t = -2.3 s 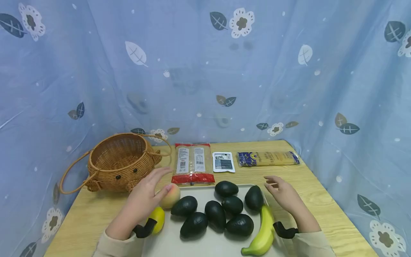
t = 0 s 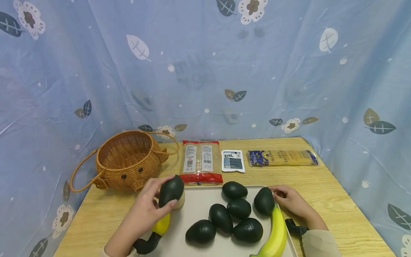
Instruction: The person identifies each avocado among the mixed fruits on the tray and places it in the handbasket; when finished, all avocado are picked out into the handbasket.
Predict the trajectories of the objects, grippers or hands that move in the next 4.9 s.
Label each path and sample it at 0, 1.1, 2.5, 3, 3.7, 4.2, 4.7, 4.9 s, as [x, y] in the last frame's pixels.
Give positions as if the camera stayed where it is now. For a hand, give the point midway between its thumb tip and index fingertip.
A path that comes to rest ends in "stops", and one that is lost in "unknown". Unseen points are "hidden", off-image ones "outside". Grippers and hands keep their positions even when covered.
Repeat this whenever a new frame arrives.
dark green avocado: [171, 191] [125, 153] [117, 167] stops
dark green avocado: [200, 233] [200, 233] [201, 234] [202, 234] [198, 227] [169, 189] [126, 153] [121, 152]
left hand: [177, 190] [128, 149] [202, 225] [206, 236] [204, 228] [175, 185] [128, 149] [123, 148]

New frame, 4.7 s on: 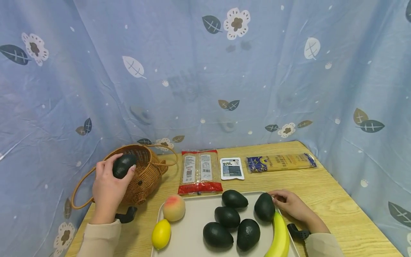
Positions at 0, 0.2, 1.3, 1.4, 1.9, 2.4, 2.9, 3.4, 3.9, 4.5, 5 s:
dark green avocado: [125, 165] [119, 164] [135, 173] stops
dark green avocado: [218, 236] [218, 236] [218, 236] [218, 236] [218, 236] [219, 236] [219, 239] [212, 228] [172, 186] [126, 163] [136, 168]
left hand: [127, 162] [122, 161] [150, 169] [160, 173] [211, 208] [229, 232] [226, 242] [220, 230] [179, 184] [129, 160] [122, 163]

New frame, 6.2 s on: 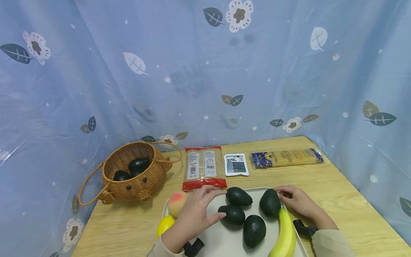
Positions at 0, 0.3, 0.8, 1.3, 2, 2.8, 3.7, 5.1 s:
dark green avocado: [231, 216] [232, 217] [233, 222] [231, 223] [202, 194] [137, 160] [139, 165] [139, 165]
left hand: [227, 206] [238, 221] [242, 228] [239, 226] [211, 193] [140, 156] [155, 164] [258, 227]

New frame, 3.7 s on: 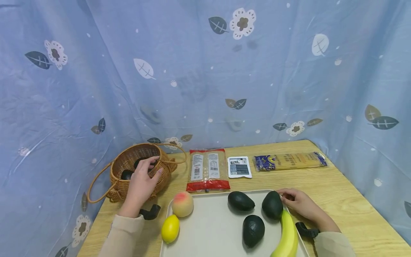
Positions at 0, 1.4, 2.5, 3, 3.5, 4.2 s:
dark green avocado: [253, 231] [253, 230] [249, 228] [228, 211] [200, 187] [155, 168]
left hand: [160, 164] [260, 226] [258, 237] [237, 213] [208, 190] [160, 168]

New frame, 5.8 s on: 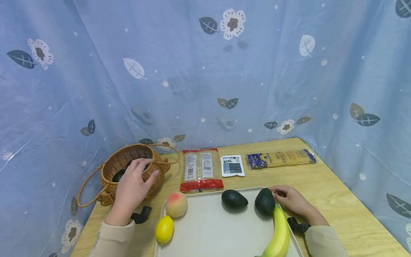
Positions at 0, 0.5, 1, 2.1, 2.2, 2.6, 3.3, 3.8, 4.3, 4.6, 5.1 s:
dark green avocado: [265, 203] [265, 203] [265, 203] [266, 203] [266, 203] [266, 202] [268, 202] [259, 195] [225, 178] [203, 171] [162, 165]
left hand: [156, 168] [208, 181] [249, 194] [274, 212] [274, 212] [274, 213] [275, 208] [266, 201] [232, 177] [208, 167] [167, 161]

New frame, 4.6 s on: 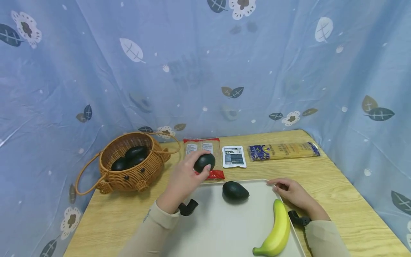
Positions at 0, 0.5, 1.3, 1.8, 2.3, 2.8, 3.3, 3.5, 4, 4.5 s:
dark green avocado: [204, 163] [163, 156] hidden hidden hidden hidden hidden hidden hidden hidden
dark green avocado: [235, 191] [235, 191] [235, 191] [235, 191] [235, 191] [239, 194] [240, 196] [240, 197] [222, 176] [179, 159]
left hand: [211, 161] [168, 153] [132, 151] [179, 164] [229, 184] [244, 197] [250, 205] [249, 204] [232, 181] [189, 160]

